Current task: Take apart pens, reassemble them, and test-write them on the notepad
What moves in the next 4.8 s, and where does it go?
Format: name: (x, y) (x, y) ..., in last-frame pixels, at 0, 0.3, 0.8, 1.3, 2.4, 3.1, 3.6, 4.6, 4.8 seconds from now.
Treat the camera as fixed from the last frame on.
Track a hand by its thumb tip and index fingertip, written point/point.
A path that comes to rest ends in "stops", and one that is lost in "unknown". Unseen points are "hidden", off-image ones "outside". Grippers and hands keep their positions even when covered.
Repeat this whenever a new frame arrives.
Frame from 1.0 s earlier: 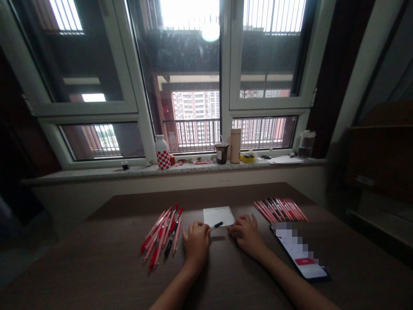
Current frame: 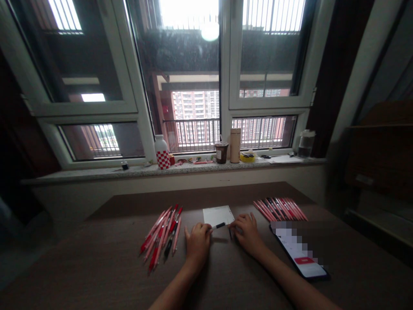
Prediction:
black pen cap: (221, 225) (224, 227) (227, 227) (229, 226) (227, 229) (226, 234) stops
right hand: (234, 228)/(230, 229) (231, 228)/(227, 223) (230, 230)/(228, 227) (235, 224)/(231, 222) (227, 236)/(230, 232) (228, 230)/(230, 227) stops

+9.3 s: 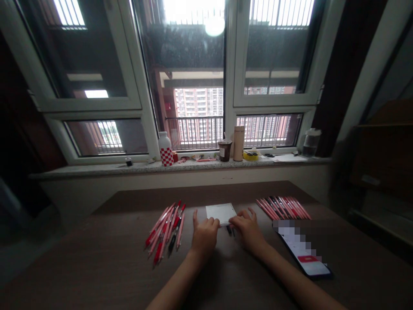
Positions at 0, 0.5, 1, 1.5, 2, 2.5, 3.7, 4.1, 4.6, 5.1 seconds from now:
clear pen with black grip: (223, 225) (221, 225) (220, 224) (219, 225) (219, 225) (219, 224) (219, 225) (219, 224) (219, 225) (213, 224)

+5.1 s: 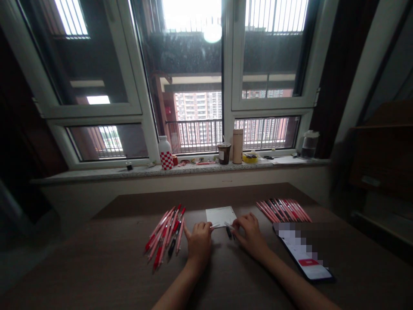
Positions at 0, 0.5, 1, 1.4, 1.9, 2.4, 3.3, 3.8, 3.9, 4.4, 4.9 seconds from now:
clear pen barrel section: (228, 225) (225, 229) (226, 230) (224, 230) (224, 230) (227, 234) stops
right hand: (234, 231)/(234, 228) (225, 238)/(225, 237) (223, 247)/(222, 242) (224, 243)/(221, 240) (225, 241)/(222, 238) (229, 232)/(226, 229) (232, 227)/(229, 227) stops

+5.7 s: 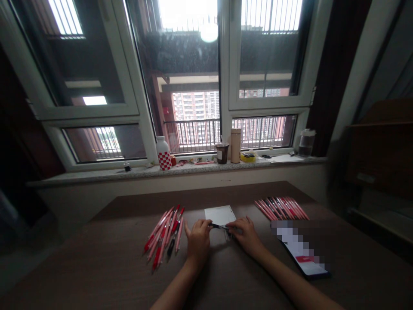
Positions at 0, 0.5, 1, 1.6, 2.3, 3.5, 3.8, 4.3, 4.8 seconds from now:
clear pen with black grip: (216, 226) (214, 225) (211, 223) (211, 223) (211, 223) (215, 223) (214, 224) (213, 227) (214, 236)
left hand: (210, 226)/(214, 223) (206, 226)/(211, 223) (205, 225)/(208, 223) (204, 225)/(206, 223) (204, 225)/(207, 223) (208, 223)/(212, 221) (209, 226)/(214, 222) (211, 229)/(216, 226) (206, 234)/(214, 232)
right hand: (231, 229)/(226, 227) (233, 229)/(228, 226) (232, 229)/(228, 227) (221, 233)/(219, 234) (221, 235)/(222, 235) (228, 228)/(224, 223) (227, 228)/(223, 226) (227, 230)/(222, 225) (231, 227)/(226, 225)

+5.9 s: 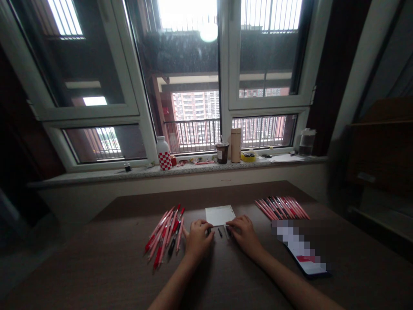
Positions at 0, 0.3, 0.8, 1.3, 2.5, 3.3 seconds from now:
left hand: (212, 232)/(214, 229) (218, 232)/(220, 230) (219, 233)/(220, 233) (214, 232)/(214, 234) (206, 226)/(206, 222) (203, 232)/(206, 230)
right hand: (230, 227)/(225, 224) (227, 233)/(224, 230) (225, 234)/(224, 232) (227, 231)/(226, 230) (241, 223)/(233, 218) (244, 226)/(237, 220)

